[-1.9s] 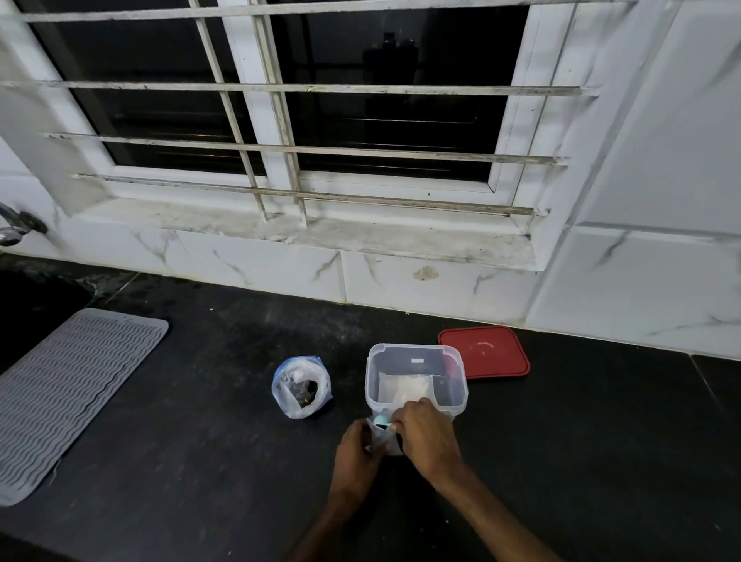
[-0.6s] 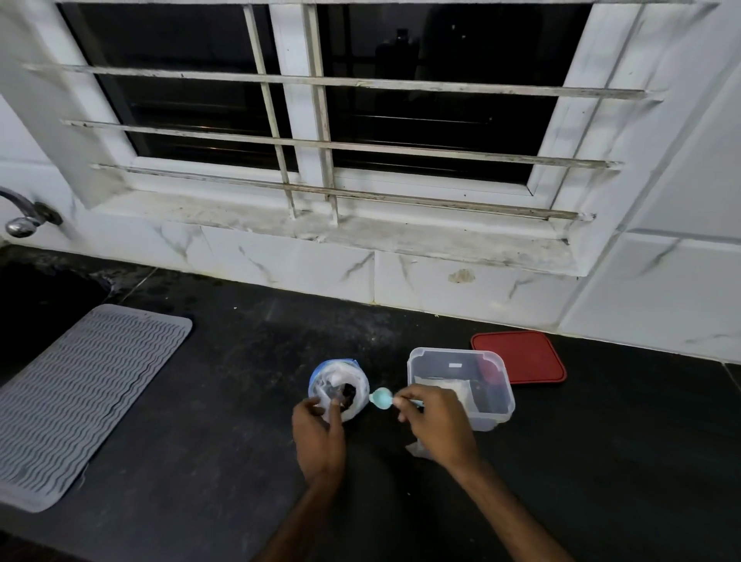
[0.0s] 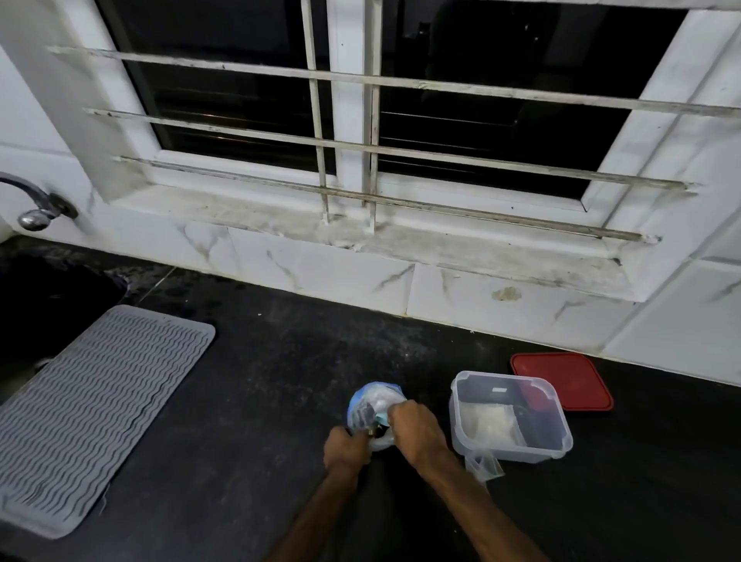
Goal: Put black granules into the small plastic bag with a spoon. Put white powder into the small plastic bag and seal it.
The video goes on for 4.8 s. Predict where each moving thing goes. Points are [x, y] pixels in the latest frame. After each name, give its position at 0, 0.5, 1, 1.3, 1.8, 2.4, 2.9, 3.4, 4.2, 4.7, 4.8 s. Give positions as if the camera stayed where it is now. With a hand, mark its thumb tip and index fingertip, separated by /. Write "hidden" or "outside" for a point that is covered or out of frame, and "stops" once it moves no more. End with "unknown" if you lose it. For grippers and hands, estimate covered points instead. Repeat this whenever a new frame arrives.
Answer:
light blue plastic spoon: [384, 417] [393, 419] [393, 424] [415, 426] [516, 451] [505, 476] [543, 444] [604, 468] [625, 475] stops
small clear plastic bag: [483, 466] [483, 466] [483, 466] [483, 466] [499, 485] [505, 495] [505, 487] [543, 477] [528, 436] [525, 414] [523, 411]
left hand: [369, 428]/[357, 438] [379, 425]/[369, 423] [371, 420]/[362, 417] [357, 417]/[341, 400] [492, 480]/[491, 459] [473, 488]/[491, 485] [477, 483]/[490, 473] [522, 456]/[528, 450] [512, 422]/[500, 399] [499, 401]/[502, 397] [491, 388]/[496, 393]
right hand: [403, 416]/[399, 420] [405, 425]/[397, 438] [405, 431]/[397, 438] [430, 431]/[422, 436] [529, 456]/[522, 461] [503, 479]/[497, 473] [549, 445]/[545, 439] [609, 478]/[609, 476] [530, 411]/[528, 407] [534, 392]/[530, 392] [534, 391]/[532, 392]

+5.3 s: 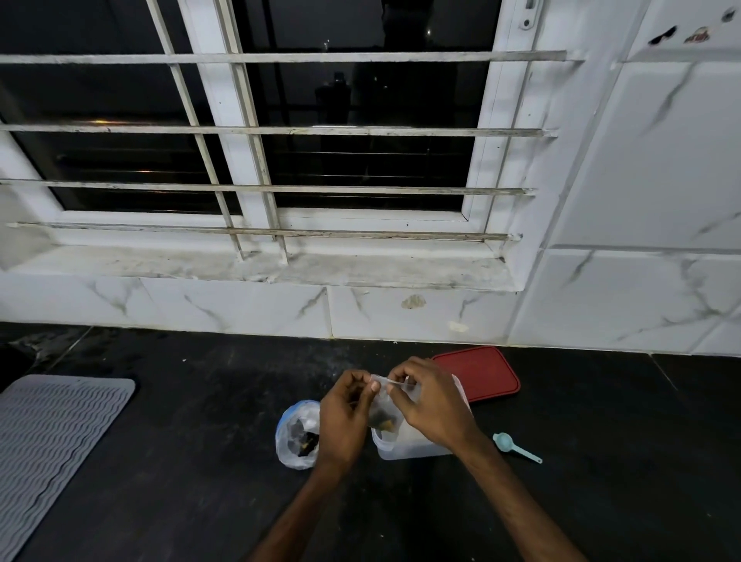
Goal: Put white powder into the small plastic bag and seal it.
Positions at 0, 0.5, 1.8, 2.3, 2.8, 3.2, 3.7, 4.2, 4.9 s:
small clear plastic bag: [387, 407] [385, 400] [389, 469] [397, 465] stops
small clear plastic bag: hidden hidden hidden hidden hidden [394, 378] [376, 384] [371, 384] [381, 408]
left hand: [374, 384]/[375, 387] [375, 385]/[377, 384] [378, 479]/[374, 482] [379, 442]/[367, 461] [361, 416]/[357, 434] [381, 393]/[383, 410] [371, 401]/[372, 413] [366, 400]/[371, 402] [367, 392]/[362, 401]
right hand: [387, 388]/[388, 385] [383, 385]/[384, 381] [396, 452]/[393, 449] [421, 403]/[426, 396] [419, 413]/[424, 408] [416, 374]/[416, 372] [379, 398]/[377, 394] [368, 400]/[374, 394] [391, 379]/[390, 371]

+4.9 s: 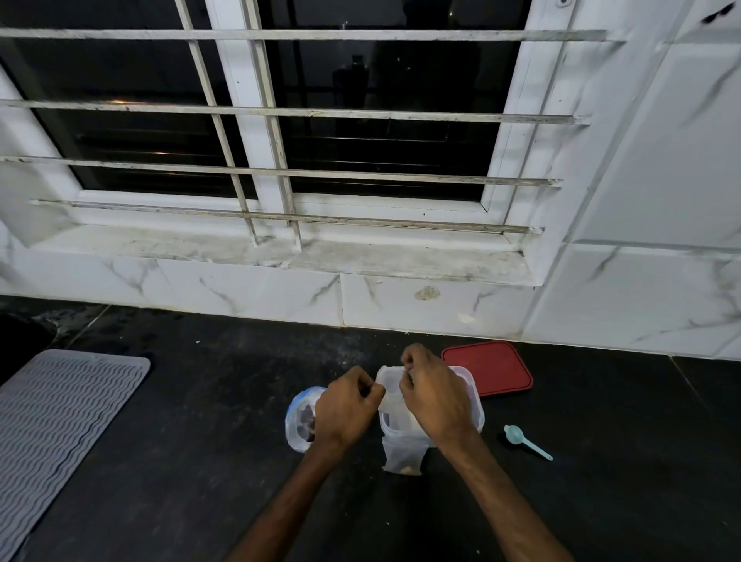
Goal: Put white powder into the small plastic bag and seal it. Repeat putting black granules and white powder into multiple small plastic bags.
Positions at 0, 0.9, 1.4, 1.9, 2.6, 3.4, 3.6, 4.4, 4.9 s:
light blue plastic spoon: [523, 440] [523, 440] [523, 440] [523, 440] [523, 440] [520, 436] [522, 431] [409, 395] [311, 418]
small clear plastic bag: [393, 399] [386, 383] [389, 392] [385, 402] [385, 452] [397, 475] [397, 479] [407, 543] [407, 543]
left hand: [379, 382]/[374, 391] [411, 416]/[383, 356] [400, 407]/[388, 376] [390, 409]/[383, 379] [412, 447]/[388, 429] [434, 482]/[381, 448] [434, 481]/[378, 446] [309, 446]/[280, 440] [307, 422]/[298, 451]
right hand: [404, 370]/[403, 362] [388, 385]/[398, 366] [386, 394]/[394, 377] [387, 414]/[388, 388] [428, 406]/[420, 401] [516, 452]/[519, 430] [516, 437]/[520, 430] [413, 404]/[411, 396] [323, 424]/[328, 416]

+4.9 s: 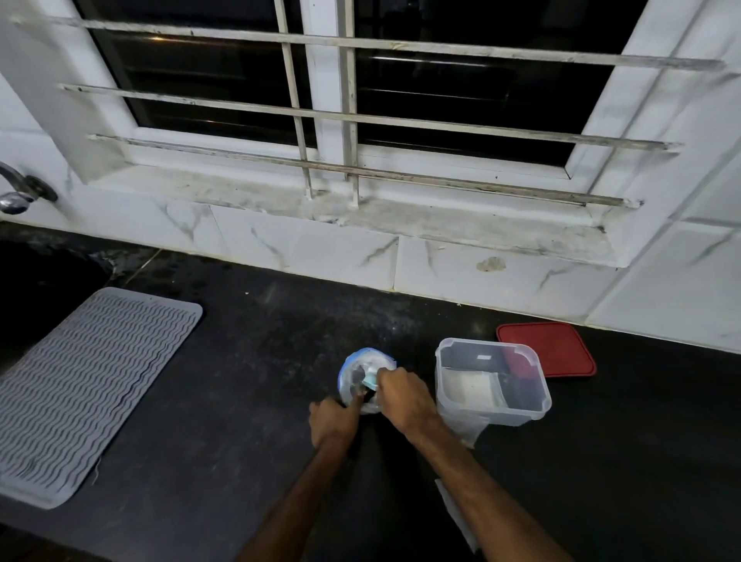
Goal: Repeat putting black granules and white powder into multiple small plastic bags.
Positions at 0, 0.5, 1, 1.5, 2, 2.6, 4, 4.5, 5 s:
light blue plastic spoon: [373, 381] [369, 389] [368, 390] [428, 395] [522, 414] [506, 448] [504, 413] [476, 394] [363, 359]
small clear plastic bag: [454, 512] [454, 512] [454, 512] [454, 512] [478, 478] [471, 453] [447, 451] stops
left hand: [362, 384]/[349, 411] [353, 391]/[344, 384] [351, 383]/[343, 379] [413, 445]/[407, 418] [500, 502]/[497, 458] [505, 456]/[478, 412] [487, 461]/[437, 414] [448, 437]/[416, 400] [307, 380]/[304, 374]
right hand: [380, 388]/[385, 380] [379, 396]/[378, 409] [382, 398]/[374, 406] [437, 397]/[430, 404] [520, 413]/[512, 422] [503, 441]/[485, 426] [498, 413]/[493, 409] [473, 395]/[470, 392] [369, 363]/[365, 363]

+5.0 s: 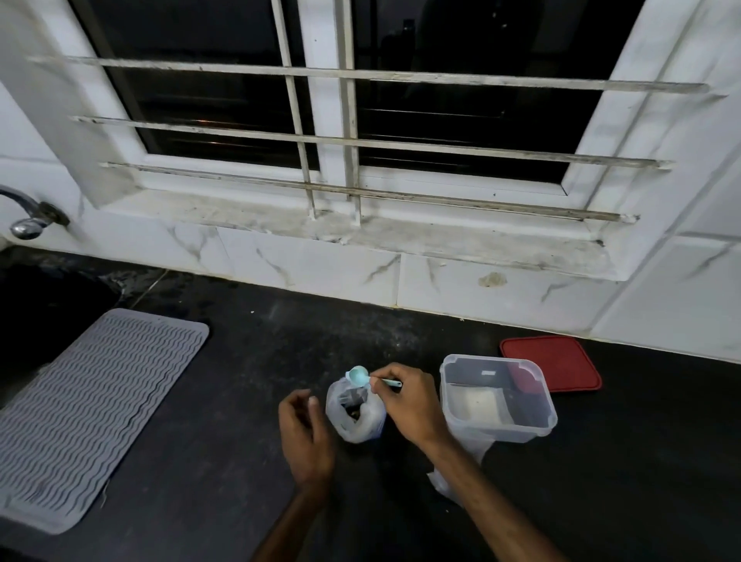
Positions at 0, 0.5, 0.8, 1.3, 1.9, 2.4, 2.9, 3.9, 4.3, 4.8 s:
light blue plastic spoon: [368, 379] [369, 405] [373, 410] [375, 415] [373, 417] [377, 409] [408, 400] [478, 468] [490, 453] [422, 412]
small clear plastic bag: [441, 483] [441, 483] [441, 483] [441, 483] [441, 483] [441, 483] [441, 483] [465, 469] [466, 466] [454, 510]
blue-rimmed plastic bag of black granules: [355, 409] [359, 415] [366, 420] [364, 425] [362, 428] [365, 422] [369, 422] [379, 428] [379, 428] [373, 422]
left hand: [313, 400]/[310, 394] [348, 413]/[342, 421] [353, 413]/[352, 426] [356, 410]/[349, 410] [352, 402]/[361, 411] [352, 394]/[353, 402] [362, 401]/[349, 387] [490, 484]/[467, 462] [496, 485]/[466, 460] [373, 417]/[357, 408]
right hand: [374, 382]/[370, 382] [374, 405]/[376, 403] [379, 415]/[380, 425] [380, 423]/[377, 435] [375, 420]/[374, 426] [390, 418]/[381, 421] [418, 407]/[410, 412] [487, 464]/[474, 446] [498, 459]/[493, 460] [429, 415]/[425, 416]

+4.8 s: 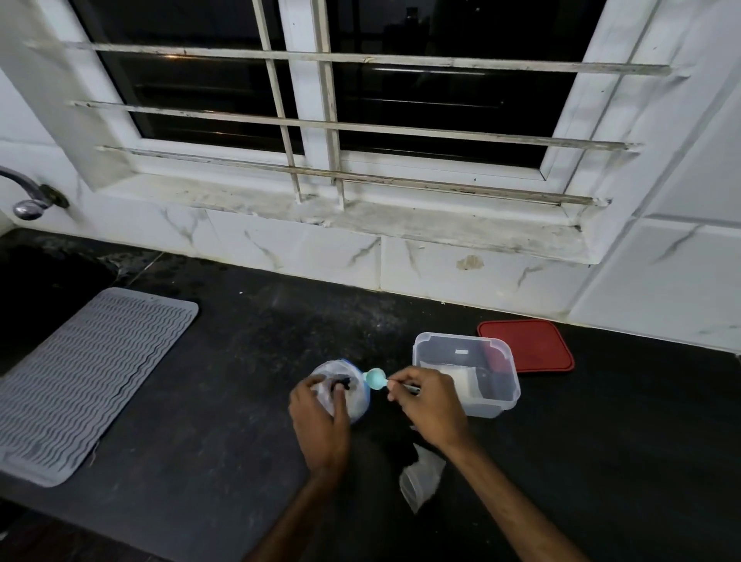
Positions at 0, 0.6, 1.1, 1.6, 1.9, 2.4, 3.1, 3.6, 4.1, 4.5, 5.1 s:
light blue plastic spoon: [384, 380] [342, 386] [343, 388] [337, 396] [338, 396] [342, 390] [413, 390] [440, 441] [444, 433] [485, 440] [518, 434]
small clear plastic bag: [421, 477] [421, 477] [421, 477] [421, 477] [421, 477] [421, 477] [418, 469] [417, 449] [423, 447] [426, 438] [437, 438]
blue-rimmed plastic bag of black granules: [340, 390] [333, 401] [338, 399] [332, 406] [328, 404] [330, 403] [317, 402] stops
left hand: [339, 384]/[324, 376] [322, 401]/[319, 403] [331, 393]/[323, 387] [312, 392]/[312, 390] [307, 391]/[301, 381] [314, 389]/[308, 381] [403, 471]/[406, 450] [410, 441]/[403, 451] [419, 435]/[415, 444] [423, 429]/[420, 432] [437, 427]/[434, 433]
right hand: [390, 383]/[387, 384] [347, 386]/[352, 382] [355, 398]/[348, 410] [350, 402]/[342, 410] [353, 401]/[345, 407] [353, 394]/[346, 399] [424, 397]/[418, 401] [454, 445]/[447, 452] [454, 437]/[444, 433] [492, 443]/[488, 439] [504, 438]/[502, 420]

